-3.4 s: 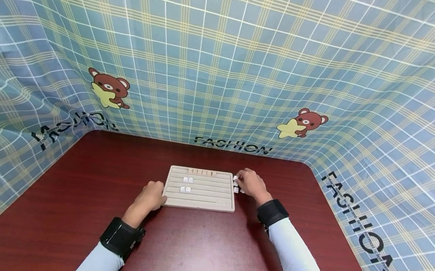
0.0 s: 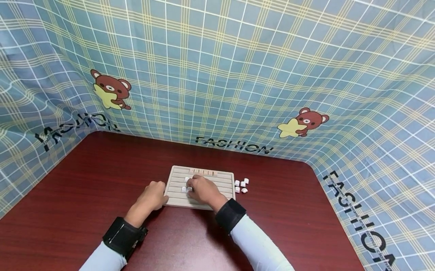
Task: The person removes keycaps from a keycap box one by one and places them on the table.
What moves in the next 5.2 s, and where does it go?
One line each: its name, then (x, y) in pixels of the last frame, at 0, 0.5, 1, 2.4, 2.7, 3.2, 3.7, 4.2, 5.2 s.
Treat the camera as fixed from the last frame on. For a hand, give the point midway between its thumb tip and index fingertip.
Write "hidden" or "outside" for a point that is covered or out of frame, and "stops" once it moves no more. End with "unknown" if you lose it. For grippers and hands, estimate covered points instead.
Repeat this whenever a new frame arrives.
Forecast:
white keycap: (189, 189) (189, 189) (189, 189) (229, 184) (242, 182) (249, 183) stops
right hand: (188, 191) (189, 191) (189, 191) (229, 185) (240, 184) (249, 185) (250, 186) (247, 183) (212, 179)

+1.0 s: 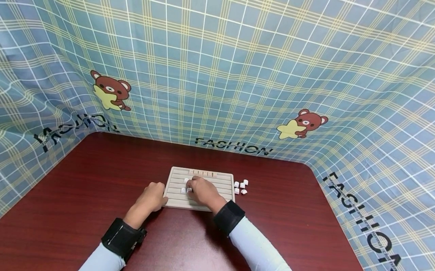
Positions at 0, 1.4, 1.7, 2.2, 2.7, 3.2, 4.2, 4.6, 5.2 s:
white keycap: (188, 190) (229, 185) (241, 184) (249, 185) stops
right hand: (188, 192) (228, 186) (239, 185) (249, 186) (249, 188) (247, 185) (211, 180) (201, 180) (193, 180)

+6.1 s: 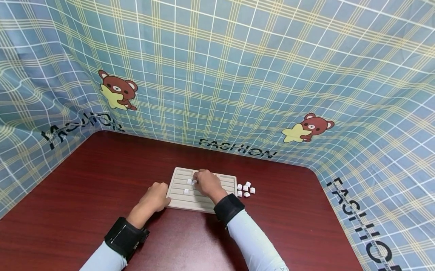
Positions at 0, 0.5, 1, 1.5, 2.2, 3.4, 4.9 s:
white keycap: (194, 182) (194, 182) (198, 182) (209, 185) (238, 188) (252, 196) (253, 196)
right hand: (195, 183) (195, 184) (198, 184) (209, 186) (239, 190) (253, 197) (193, 189)

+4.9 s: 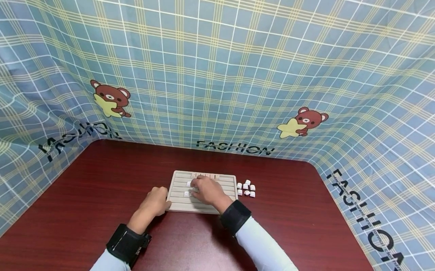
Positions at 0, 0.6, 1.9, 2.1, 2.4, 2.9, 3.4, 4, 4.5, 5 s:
white keycap: (186, 193) (186, 193) (187, 193) (191, 193) (201, 193) (220, 195) (239, 195) (242, 200) stops
right hand: (191, 191) (187, 193) (188, 195) (192, 194) (202, 195) (221, 196) (240, 197) (244, 202) (243, 199) (232, 192)

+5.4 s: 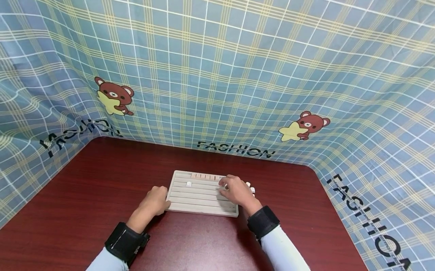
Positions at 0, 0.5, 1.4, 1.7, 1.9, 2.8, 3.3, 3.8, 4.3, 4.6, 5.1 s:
white keycap: (189, 184) (189, 184) (189, 184) (188, 184) (188, 184) (192, 184) (210, 186) (236, 193) (248, 201) stops
right hand: (220, 189) (204, 185) (185, 185) (186, 187) (187, 187) (190, 186) (207, 188) (233, 195) (246, 201) stops

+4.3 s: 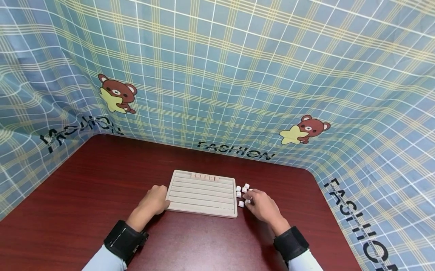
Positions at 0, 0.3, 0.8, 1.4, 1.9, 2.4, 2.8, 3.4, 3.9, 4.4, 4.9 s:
right hand: (245, 202) (246, 206) (246, 204) (238, 194) (224, 183) (217, 178) (214, 178) (214, 180) (215, 180) (215, 180) (221, 181)

